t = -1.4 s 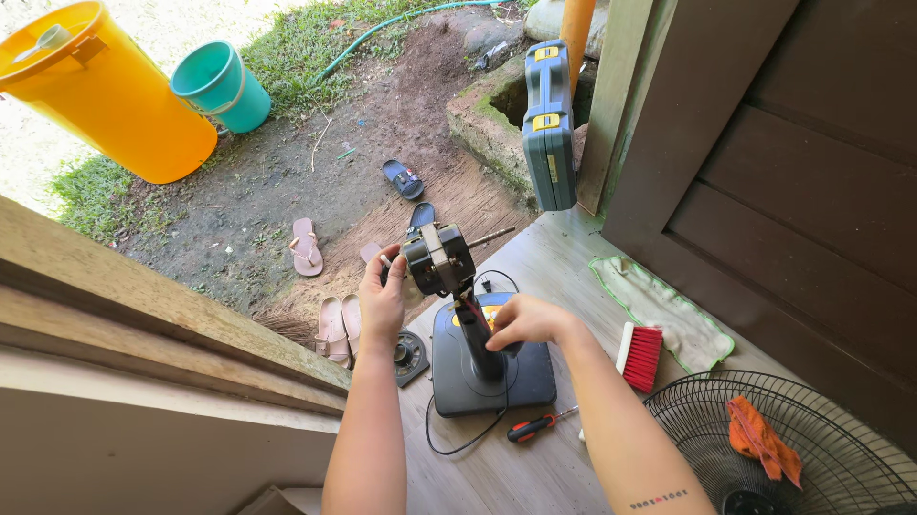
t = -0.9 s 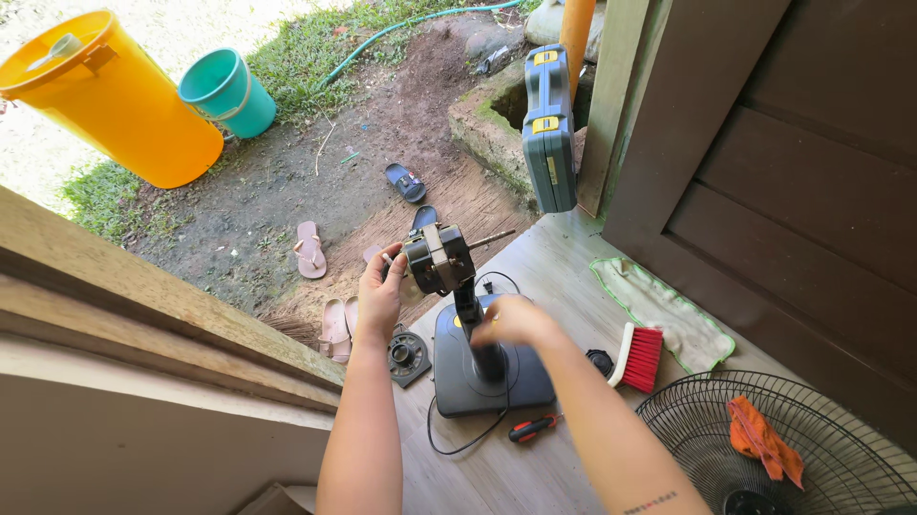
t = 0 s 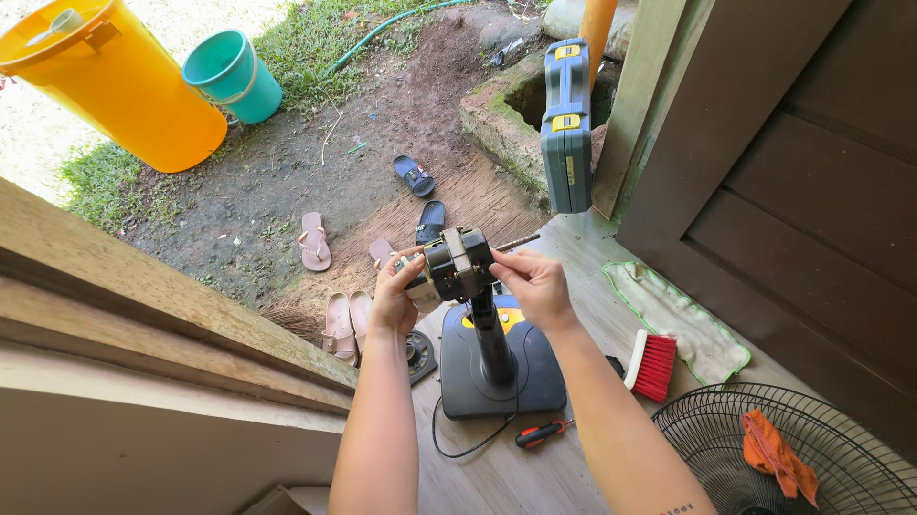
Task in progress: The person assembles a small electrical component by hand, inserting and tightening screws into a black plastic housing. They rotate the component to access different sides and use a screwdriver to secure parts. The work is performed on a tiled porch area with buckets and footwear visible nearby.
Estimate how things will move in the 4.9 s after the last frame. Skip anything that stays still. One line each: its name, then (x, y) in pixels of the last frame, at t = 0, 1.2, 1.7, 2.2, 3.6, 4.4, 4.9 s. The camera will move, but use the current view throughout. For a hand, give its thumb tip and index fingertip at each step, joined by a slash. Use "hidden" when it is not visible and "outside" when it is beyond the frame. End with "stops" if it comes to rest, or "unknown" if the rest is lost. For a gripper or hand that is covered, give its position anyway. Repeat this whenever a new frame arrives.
black fan stand with exposed motor: (483, 312) (491, 292) (488, 281) (500, 279) (522, 289) (534, 311) (537, 311)
left hand: (417, 261)/(422, 248) (430, 266)/(424, 258) (437, 258)/(428, 255) (443, 255)/(433, 246) (419, 387)/(416, 379) (425, 414)/(427, 408) (449, 391)/(441, 389)
right hand: (493, 272)/(492, 252) (485, 309)/(491, 286) (491, 296)/(487, 266) (546, 278)/(530, 271) (491, 356)/(487, 356) (487, 374)/(470, 369) (503, 371)/(485, 370)

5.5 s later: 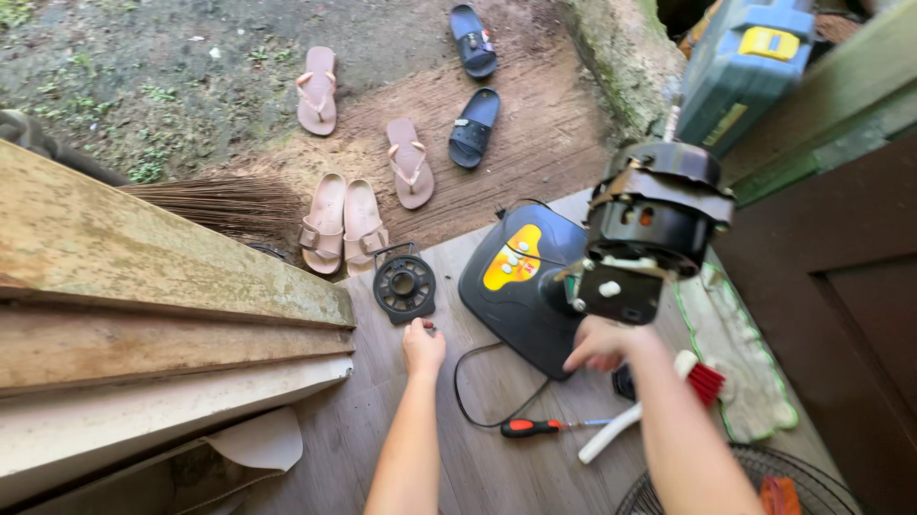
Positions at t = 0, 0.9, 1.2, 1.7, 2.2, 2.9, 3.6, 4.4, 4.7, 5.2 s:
black fan stand with exposed motor: (576, 289) (650, 264) (644, 275) (632, 269) stops
small dark screw: hidden hidden hidden hidden (475, 332) (382, 321) (392, 330) hidden hidden hidden
left hand: (438, 333)/(428, 327) (484, 376)/(483, 368) (482, 344)/(470, 335) (490, 325)/(486, 326) (467, 334)/(473, 336) (375, 321)/(383, 327) (385, 330)/(392, 331) (384, 319)/(391, 323) (415, 324)/(415, 331) (418, 332)/(413, 335)
right hand: (571, 365)/(582, 360) (654, 247)/(684, 222) (645, 262)/(675, 242) (622, 263)/(662, 239) (518, 338)/(505, 319) (473, 278)/(468, 260) (457, 293)/(450, 283) (458, 297)/(457, 295) (485, 301)/(481, 298) (507, 302)/(493, 296)

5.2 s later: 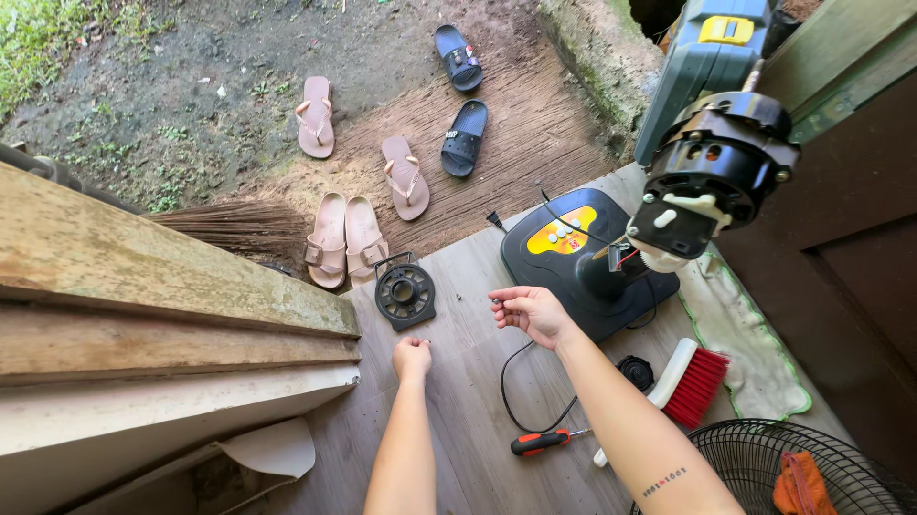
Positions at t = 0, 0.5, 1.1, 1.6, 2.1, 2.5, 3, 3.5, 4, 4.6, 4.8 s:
small metal screw: (458, 298) (458, 298) (458, 298) (458, 298) (458, 298) (458, 298) (449, 287) (454, 281) (522, 287) (604, 303) (667, 330)
small metal screw: (427, 342) (430, 346) (416, 330) (415, 333) (423, 328) (424, 322) (427, 313) (430, 303) (457, 307) hidden hidden
left hand: (427, 339)/(422, 343) (417, 339)/(421, 331) (409, 327)/(408, 319) (408, 329)/(408, 321) (409, 313)/(425, 312) (443, 341)/(431, 335) (439, 327)/(438, 335) (421, 304)/(426, 293) (444, 303)/(457, 292) (450, 344)/(453, 340) (444, 345)/(446, 344)
right hand: (506, 301)/(492, 296) (497, 300)/(491, 298) (486, 293)/(475, 295) (493, 302)/(479, 295) (436, 312)/(426, 302) (482, 314)/(473, 295) (471, 304)/(467, 298) (466, 286)/(466, 287) (502, 286)/(493, 284) (545, 296)/(533, 297) (595, 320)/(583, 319)

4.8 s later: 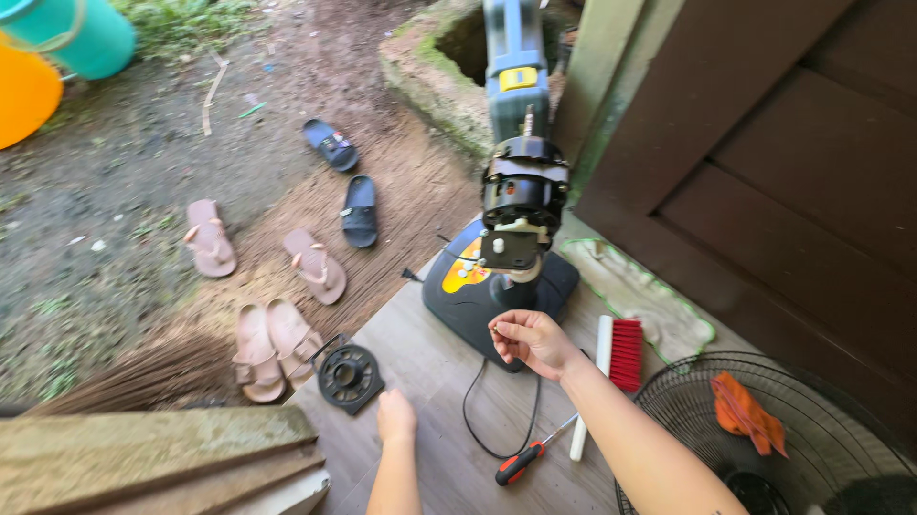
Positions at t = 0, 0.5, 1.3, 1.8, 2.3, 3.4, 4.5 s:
black fan stand with exposed motor: (516, 278) (516, 278) (537, 259) (524, 298) (530, 279) (530, 285) (533, 289)
small metal screw: (494, 328) (566, 297) (613, 269) (642, 307) (630, 267) hidden hidden
left hand: (399, 396)/(401, 395) (466, 337)/(437, 303) (530, 220)/(503, 147) (525, 204)/(467, 155) (552, 170)/(485, 132) (557, 195)/(492, 153) (528, 233)/(494, 153)
right hand: (502, 323)/(493, 327) (565, 283)/(553, 281) (587, 254)/(576, 250) (602, 259)/(588, 255) (579, 255)/(573, 249) (603, 235)/(595, 231) (545, 266)/(594, 207)

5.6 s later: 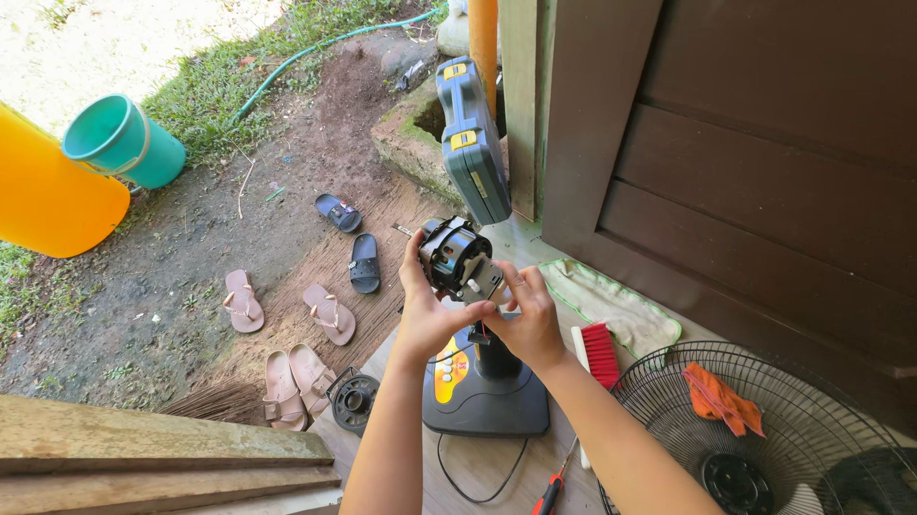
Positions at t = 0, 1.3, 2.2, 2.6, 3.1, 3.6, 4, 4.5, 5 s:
black fan stand with exposed motor: (484, 308) (451, 303) (482, 346) (489, 354) (500, 345) (483, 346) (466, 353) (471, 337) (466, 326)
left hand: (492, 310)/(418, 233) (415, 250)/(394, 210) (466, 306)/(420, 267) (462, 319)/(427, 281) (480, 314)/(438, 280) (433, 307)/(436, 267) (457, 333)/(443, 268) (441, 342)/(445, 276) (443, 322)/(430, 264)
right hand: (483, 304)/(496, 263) (439, 304)/(446, 258) (481, 351)/(492, 301) (513, 346)/(506, 293) (523, 311)/(511, 269) (460, 366)/(492, 310) (469, 382)/(480, 335) (475, 345)/(490, 311) (464, 320)/(462, 293)

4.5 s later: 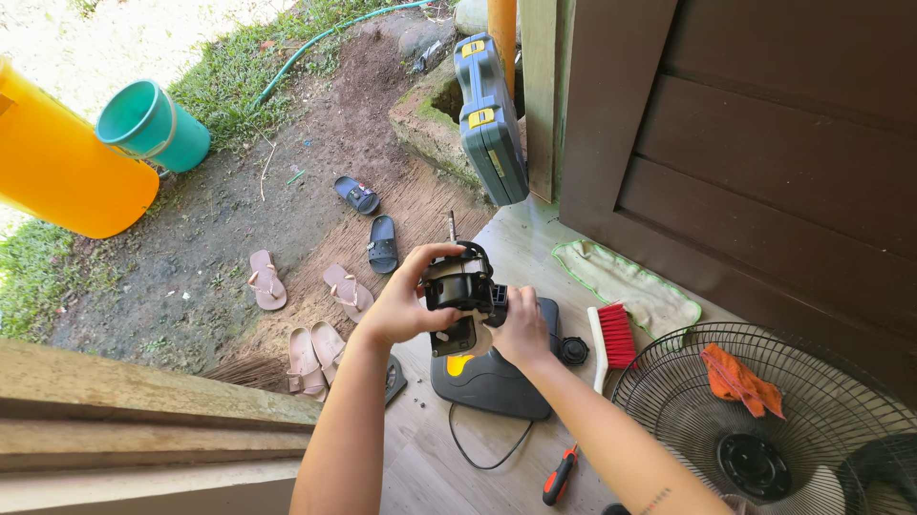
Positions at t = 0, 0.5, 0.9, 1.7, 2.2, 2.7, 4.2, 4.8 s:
black fan stand with exposed motor: (484, 315) (480, 308) (497, 290) (488, 284) (489, 293) (488, 294) (496, 294) (499, 296)
left hand: (454, 317)/(459, 252) (457, 297)/(443, 240) (482, 252)/(459, 202) (467, 222)/(445, 187) (474, 230)/(461, 194) (485, 248)/(461, 198) (495, 241)/(459, 199) (492, 248)/(441, 198)
right hand: (489, 324)/(504, 291) (478, 300)/(476, 274) (515, 259)/(517, 227) (467, 265)/(482, 219) (486, 276)/(507, 227) (481, 290)/(520, 229) (512, 287)/(522, 247) (505, 314)/(515, 291)

